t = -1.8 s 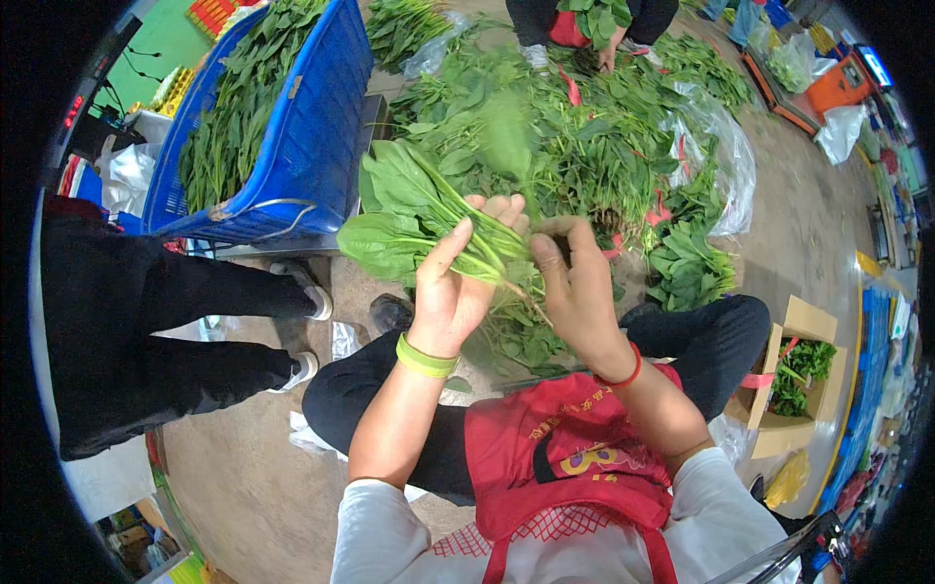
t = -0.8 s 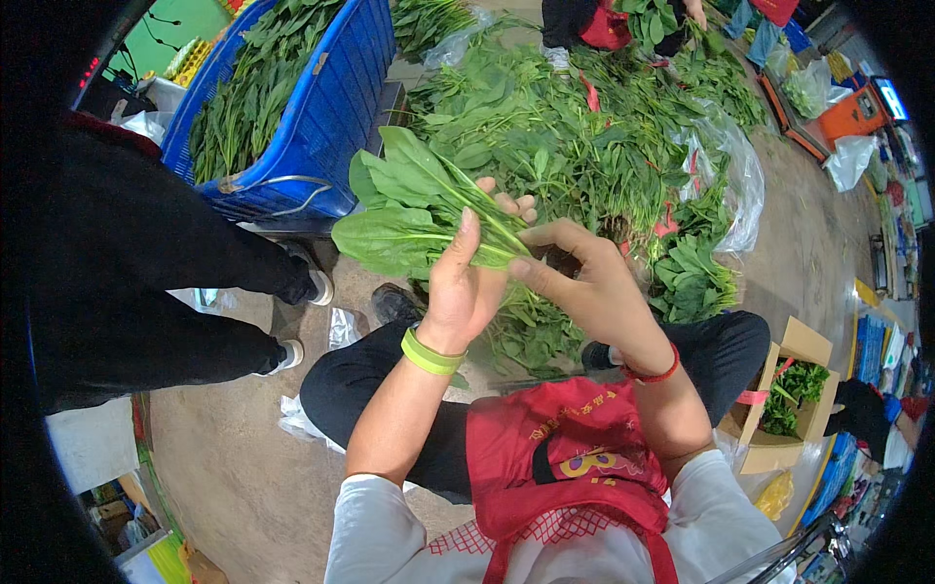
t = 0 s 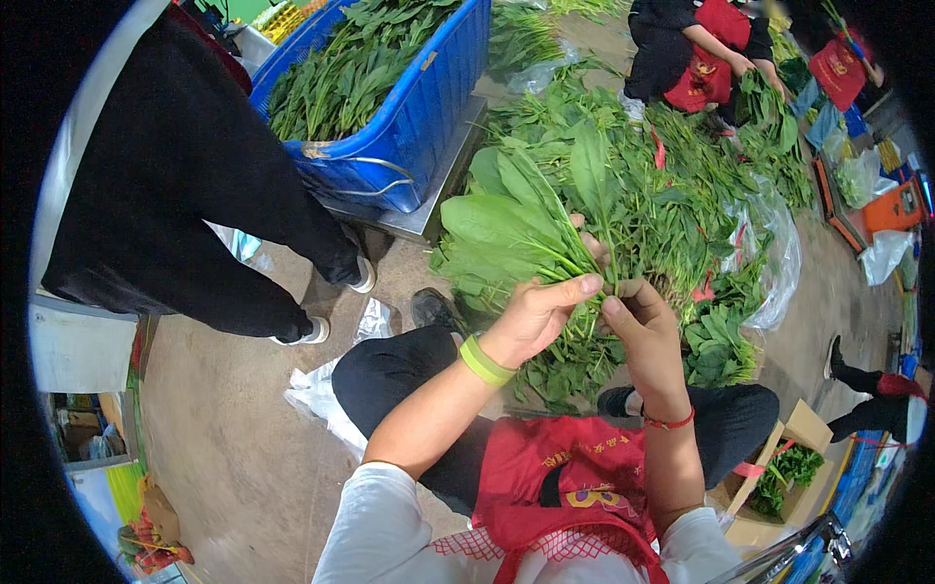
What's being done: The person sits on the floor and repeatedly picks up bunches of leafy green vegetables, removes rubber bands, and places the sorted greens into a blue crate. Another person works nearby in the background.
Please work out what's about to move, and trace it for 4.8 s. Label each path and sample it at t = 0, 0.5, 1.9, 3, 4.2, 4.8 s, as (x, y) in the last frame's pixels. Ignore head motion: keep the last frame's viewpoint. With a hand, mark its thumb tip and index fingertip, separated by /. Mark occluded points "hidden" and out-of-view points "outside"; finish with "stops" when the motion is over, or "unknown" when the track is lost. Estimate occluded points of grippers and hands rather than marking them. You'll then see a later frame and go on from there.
bunch of spinach: hidden hidden hidden hidden (697, 268) (723, 257)
left hand: (593, 282)/(577, 219) (591, 265)/(576, 233) (564, 270)/(528, 225) (641, 228)/(631, 188) (625, 252)/(616, 252) (620, 251)/(614, 249)
right hand: (609, 300)/(607, 293) (598, 312)/(600, 302) (623, 310)/(624, 275) (618, 375)/(622, 367) (679, 285)/(691, 293) (716, 276)/(722, 286)

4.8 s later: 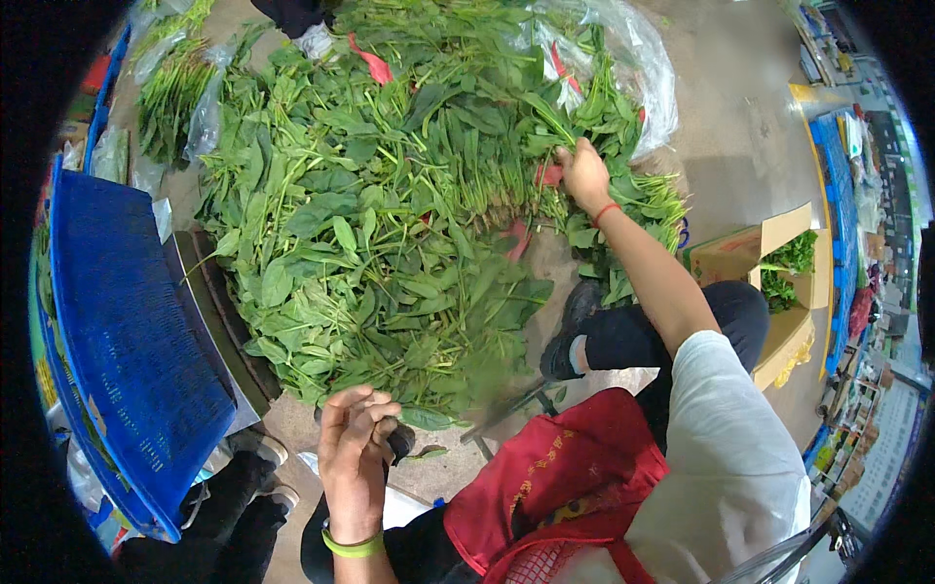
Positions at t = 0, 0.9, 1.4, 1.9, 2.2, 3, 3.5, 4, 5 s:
bunch of spinach: (552, 117) (253, 520) (270, 541) (264, 529) (264, 519) (276, 502) (279, 506) (256, 529) (264, 543)
left hand: (365, 414)/(365, 388) (323, 544)/(295, 479) (344, 553)/(312, 507) (360, 528)/(342, 494) (357, 504)/(336, 488) (350, 518)/(338, 462) (347, 513)/(318, 484) (327, 521)/(295, 493) (322, 533)/(311, 508)
right hand: (559, 149)/(577, 151) (383, 529)/(381, 495) (391, 557)/(379, 526) (399, 548)/(396, 533) (396, 538)/(399, 519) (403, 504)/(416, 482) (381, 493)/(388, 480) (381, 446)/(385, 417) (379, 507)/(368, 486)

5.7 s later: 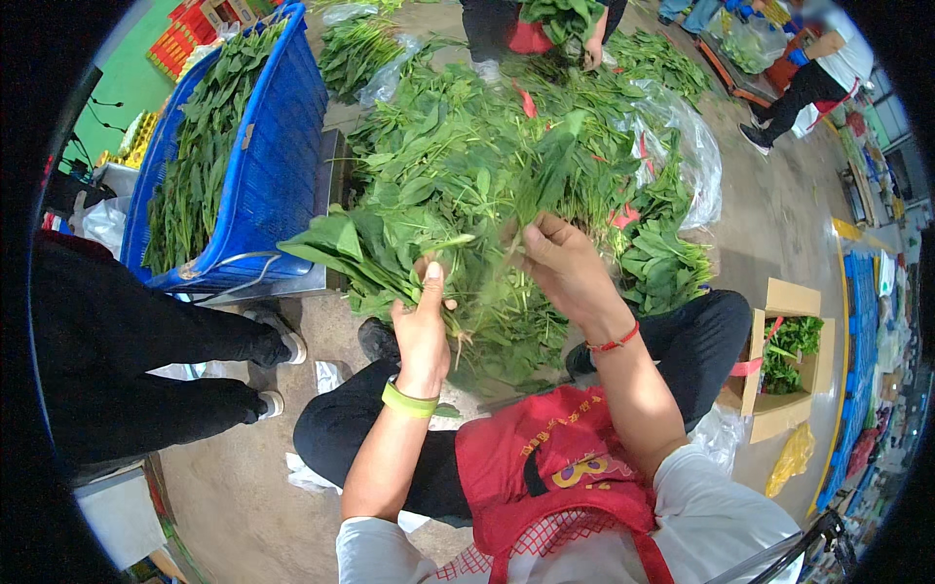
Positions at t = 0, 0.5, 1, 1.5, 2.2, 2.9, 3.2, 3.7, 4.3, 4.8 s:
bunch of spinach: (368, 255) (391, 261) (357, 255) (367, 228) (370, 255) (363, 278) (353, 257) (377, 255) (385, 224) (402, 217)
single spinach sprig: (544, 178) (467, 141) hidden hidden hidden hidden hidden hidden hidden hidden
left hand: (431, 267)/(427, 253) (454, 280)/(451, 272) (423, 263)/(430, 241) (412, 265)/(423, 204) (391, 249)/(411, 238) (377, 252)/(411, 239) (385, 250)/(433, 229) (412, 251)/(420, 239) (425, 251)/(447, 233) (462, 269)/(448, 245)
right hand: (525, 230)/(508, 224) (452, 226)/(461, 225) (218, 154)/(237, 136) (458, 323)/(460, 282) (472, 296)/(477, 280) (471, 284)/(477, 230) (467, 291)/(460, 266) (515, 225)/(518, 222) (476, 281)/(478, 267) (500, 259)/(485, 257)

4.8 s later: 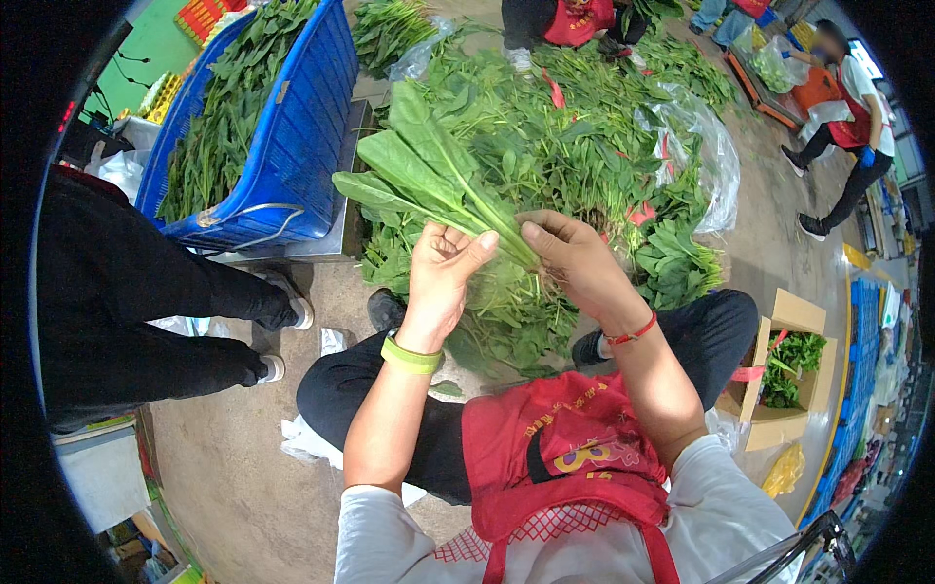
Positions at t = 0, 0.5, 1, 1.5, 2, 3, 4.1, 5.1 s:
bunch of spinach: (435, 178) (434, 177) (458, 171) (444, 183) (436, 205) (410, 222) (417, 180) hidden
left hand: (491, 233)/(478, 210) (491, 242)/(474, 207) (492, 243)/(478, 200) (494, 256)/(489, 203) (499, 272)/(491, 194) (459, 278)/(468, 181) (472, 227)/(447, 210) (335, 223)/(337, 174)
right hand: (528, 228)/(512, 226) (519, 244)/(518, 225) (523, 253)/(531, 218) (517, 278)/(527, 243) (516, 287)/(528, 251) (507, 293)/(516, 259) (527, 269)/(528, 268) (559, 307)/(567, 307)

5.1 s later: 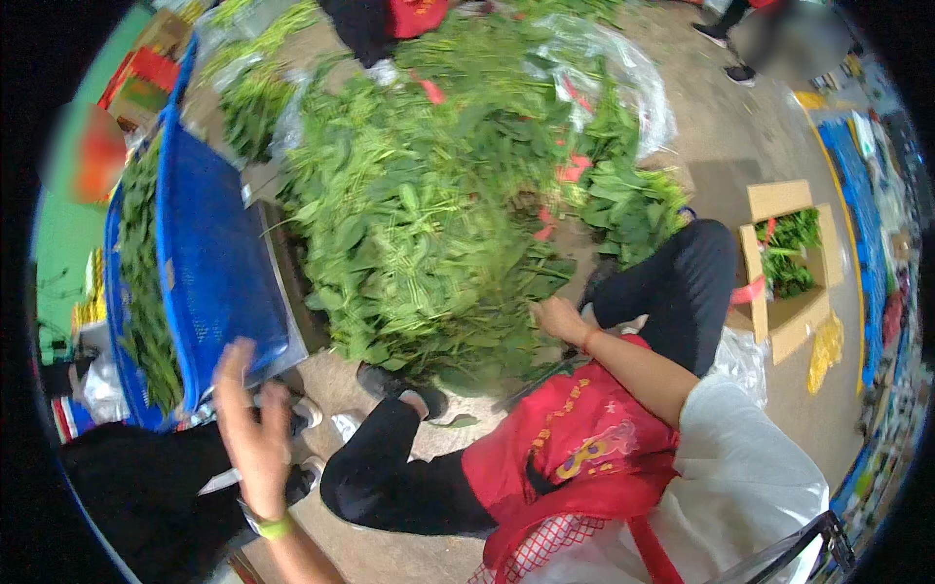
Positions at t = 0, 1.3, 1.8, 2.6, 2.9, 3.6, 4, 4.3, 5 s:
bunch of spinach: hidden (508, 162) (513, 151) (332, 232) (299, 309) (282, 353) (260, 360) (282, 346) (291, 356)
left hand: (266, 393)/(243, 354) (484, 343)/(482, 297) (486, 341)/(479, 302) (390, 303)/(405, 251) (323, 312)/(349, 267) (294, 347)/(315, 307) (281, 363)/(309, 318) (279, 355)/(306, 316) (304, 335)/(325, 312)
right hand: (531, 316)/(540, 311) (505, 189)/(515, 194) (508, 181)/(529, 172) (431, 287)/(419, 258) (424, 320)/(433, 314) (393, 285)/(402, 272) (348, 356)/(347, 342) (385, 314)/(382, 303) (389, 351)/(373, 347)

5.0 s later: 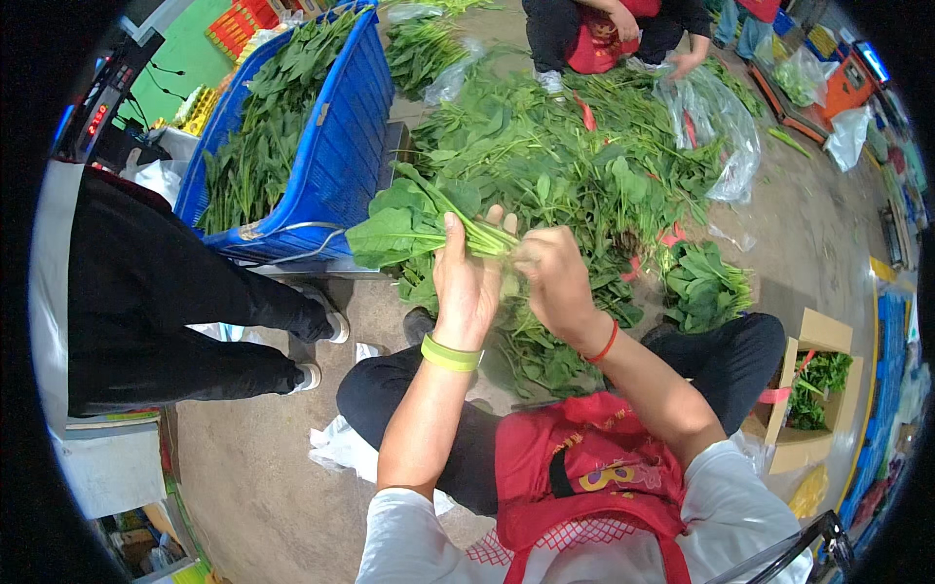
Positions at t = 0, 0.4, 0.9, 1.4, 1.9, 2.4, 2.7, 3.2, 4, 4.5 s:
bunch of spinach: (424, 226) (417, 219) (478, 178) (451, 212) (440, 206) (447, 224) (447, 207) (440, 203) (445, 212) (446, 212)
left hand: (445, 217)/(470, 211) (456, 218)/(474, 208) (485, 234)/(501, 213) (520, 240)/(515, 216) (531, 257)/(513, 216) (501, 237)/(488, 212) (508, 255)/(487, 200) (512, 253)/(492, 199) (475, 245)/(489, 200) (509, 246)/(468, 200)
right hand: (522, 262)/(519, 247) (541, 253)/(534, 202) (550, 245)/(539, 231) (557, 249)/(565, 242) (532, 211)/(538, 195) (634, 218)/(626, 214) (562, 215)/(571, 189) (527, 263)/(529, 244) (522, 298)/(524, 270) (557, 267)/(558, 263)

